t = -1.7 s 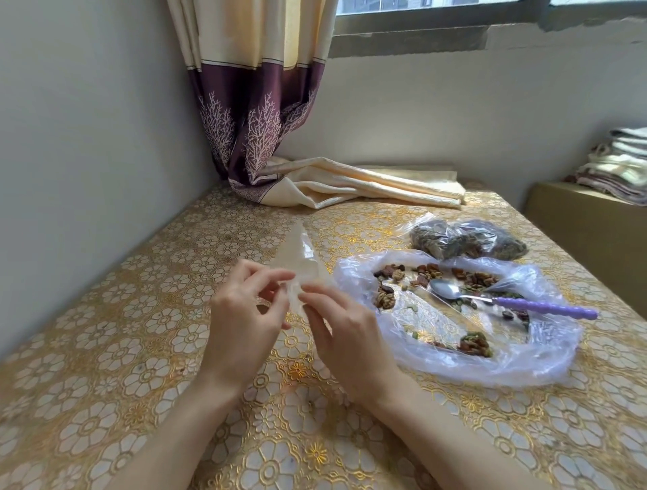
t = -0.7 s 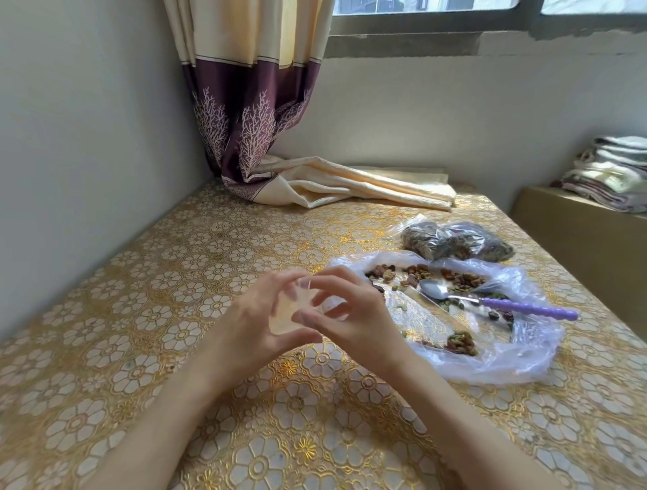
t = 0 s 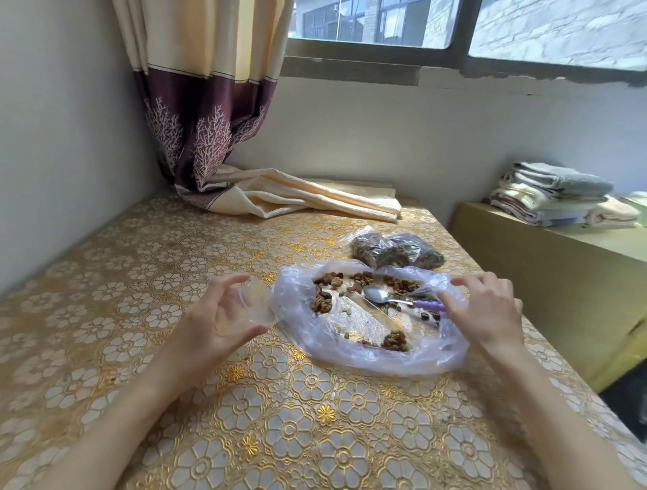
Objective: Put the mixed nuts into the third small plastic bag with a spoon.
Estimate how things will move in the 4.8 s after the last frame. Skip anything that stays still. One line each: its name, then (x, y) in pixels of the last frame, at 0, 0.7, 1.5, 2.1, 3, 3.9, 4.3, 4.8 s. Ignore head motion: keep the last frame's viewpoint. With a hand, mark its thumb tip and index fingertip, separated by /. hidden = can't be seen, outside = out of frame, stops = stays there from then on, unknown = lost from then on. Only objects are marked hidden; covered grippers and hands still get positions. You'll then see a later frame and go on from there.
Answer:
small clear plastic bag: (246, 306) (256, 296) (272, 298) (275, 301) (262, 294) (265, 295) (268, 299) (262, 302)
purple-handled metal spoon: (423, 304) (430, 279) (365, 287) (349, 276) (401, 265) (363, 282) (372, 268) (319, 277)
left hand: (270, 331)/(254, 271) (282, 319)/(256, 270) (298, 319)/(284, 271) (303, 316)/(280, 275) (292, 304)/(266, 261) (292, 308)/(267, 262) (299, 315)/(272, 265) (295, 307)/(275, 268)
right hand: (439, 290)/(452, 283) (447, 260)/(446, 276) (390, 273)/(379, 289) (380, 257)/(367, 277) (429, 248)/(419, 262) (390, 270)/(372, 285) (408, 256)/(388, 269) (348, 273)/(336, 273)

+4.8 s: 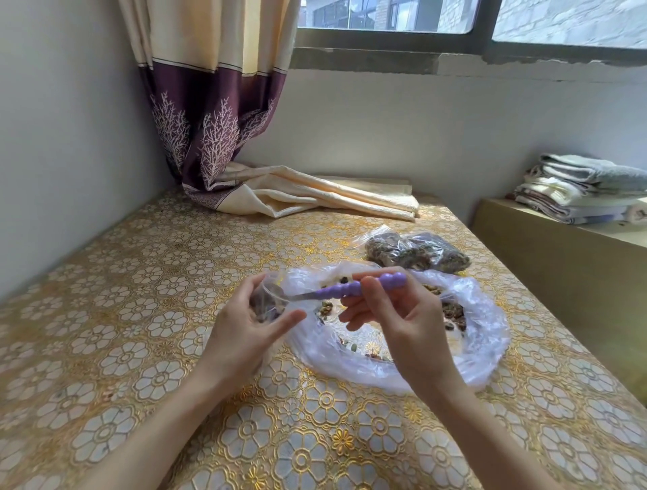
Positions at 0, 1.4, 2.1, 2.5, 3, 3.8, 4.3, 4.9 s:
small clear plastic bag: (269, 311) (270, 292) (284, 311) (278, 314) stops
purple-handled metal spoon: (334, 291) (403, 286) (395, 268) (350, 286) (434, 286) (374, 304) (372, 298) (378, 298)
left hand: (306, 318)/(283, 273) (298, 304)/(261, 255) (314, 331)/(285, 272) (312, 333)/(284, 276) (302, 324)/(271, 274) stops
right hand: (366, 281)/(352, 281) (430, 276)/(413, 287) (437, 256)/(416, 266) (384, 284)/(374, 279) (465, 254)/(448, 274) (399, 279)/(388, 300) (396, 274)/(382, 293) (405, 287)/(393, 299)

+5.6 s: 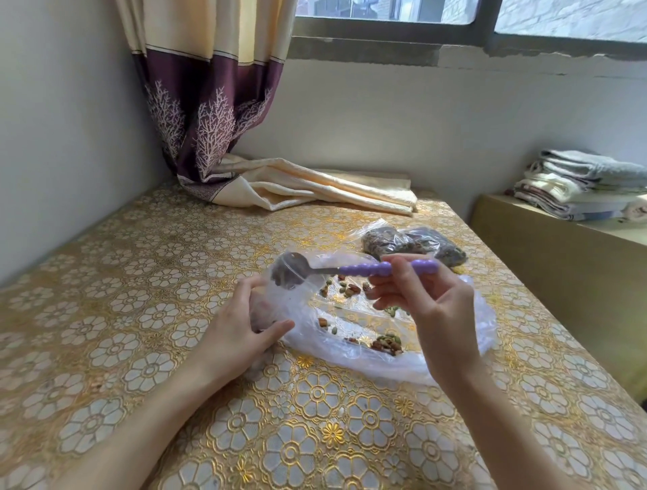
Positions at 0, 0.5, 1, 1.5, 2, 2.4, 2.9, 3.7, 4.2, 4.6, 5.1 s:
purple-handled metal spoon: (356, 270) (409, 261) (398, 280) (366, 267) (367, 277) (390, 255) (338, 259) (455, 279) (450, 284) (449, 285) (411, 300)
left hand: (298, 320)/(270, 275) (292, 311)/(271, 277) (284, 300)/(269, 282) (278, 295)/(267, 281) (279, 294)/(267, 279) (285, 299)/(267, 276) (287, 294)/(269, 281) (285, 304)/(267, 280) stops
right hand: (394, 260)/(381, 262) (439, 251)/(426, 258) (421, 258)/(411, 274) (384, 253)/(377, 265) (394, 266)/(375, 283) (430, 243)/(412, 253) (373, 252)/(360, 248) (483, 235)/(467, 250) (475, 238)/(463, 259) (474, 237)/(461, 257) (429, 256)/(423, 279)

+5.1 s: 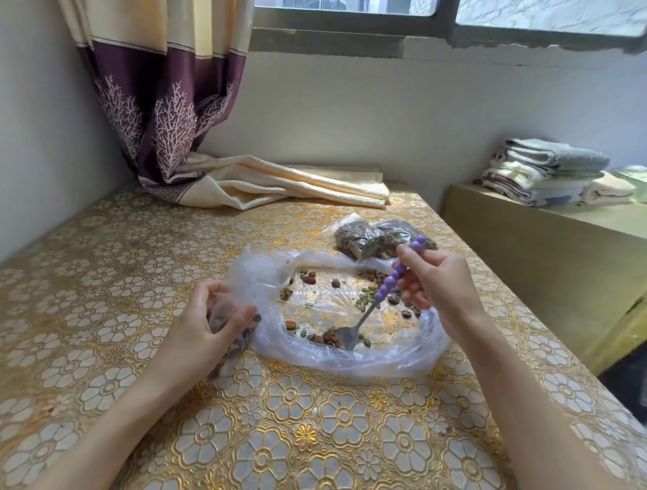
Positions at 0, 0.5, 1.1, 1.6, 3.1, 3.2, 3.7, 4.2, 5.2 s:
purple-handled metal spoon: (382, 293) (362, 296) (350, 243) (305, 262) (345, 299) (350, 295) (355, 246) (321, 254) (425, 302)
left hand: (256, 309)/(235, 283) (259, 314)/(239, 287) (264, 322)/(241, 288) (265, 319)/(240, 286) (247, 303)/(233, 294) (247, 303)/(233, 294) (259, 314)/(239, 297) (262, 312)/(241, 285) (264, 319)/(246, 288)
right hand: (398, 248)/(392, 272) (382, 261)/(376, 283) (394, 222)/(374, 237) (342, 246)/(327, 247) (375, 283)/(365, 291) (381, 280)/(374, 286) (400, 224)/(376, 241) (357, 239)/(344, 239) (466, 284)/(444, 304)

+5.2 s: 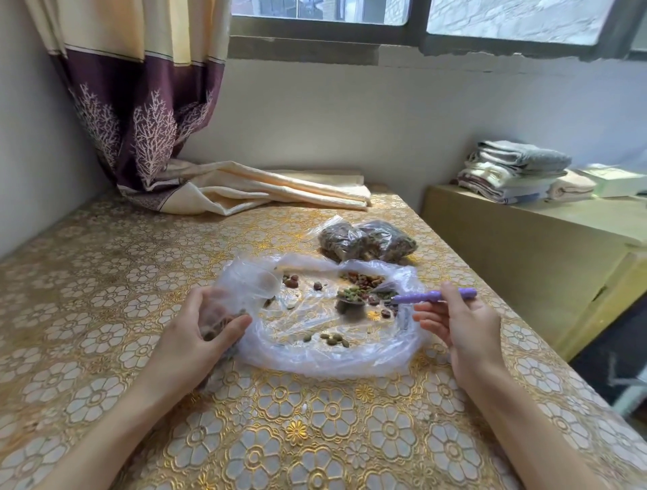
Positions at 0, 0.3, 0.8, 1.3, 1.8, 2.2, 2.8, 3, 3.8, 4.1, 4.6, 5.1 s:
purple-handled metal spoon: (406, 297) (409, 286) (408, 288) (363, 263) (286, 281) (364, 256) (412, 287) (417, 284) (416, 287) (397, 288) (340, 306) (357, 269)
right hand: (443, 279)/(424, 299) (441, 275)/(423, 287) (435, 282)/(419, 290) (402, 250)/(383, 264) (314, 273)/(302, 268) (402, 246)/(386, 250) (446, 273)/(425, 290) (439, 267)/(425, 286) (437, 281)/(427, 285) (416, 286)/(406, 286) (363, 293)/(350, 314) (392, 258)/(374, 266)

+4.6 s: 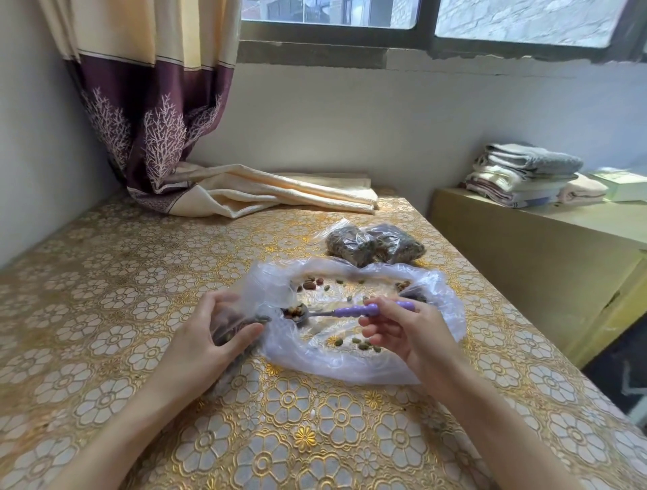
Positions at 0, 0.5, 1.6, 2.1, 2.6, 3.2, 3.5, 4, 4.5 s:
small clear plastic bag: (241, 316) (240, 316) (246, 319) (252, 326) (253, 329) (252, 327) (252, 329) (244, 327) (244, 324)
purple-handled metal spoon: (349, 311) (366, 273) (420, 271) (474, 326) (447, 302) (451, 310) (427, 299) (315, 302) (328, 296)
left hand: (262, 330)/(244, 295) (263, 329)/(245, 296) (269, 341)/(248, 303) (268, 351)/(256, 314) (267, 351)/(258, 319) (267, 352)/(259, 323) (269, 347)/(260, 317) (268, 347)/(254, 306) (267, 345)/(254, 302)
right hand: (372, 297)/(359, 319) (402, 263)/(384, 270) (462, 257)/(441, 264) (512, 303)/(497, 322) (459, 290)/(451, 301) (481, 311)/(472, 307) (459, 298)/(447, 298) (343, 296)/(331, 292) (364, 303)/(346, 293)

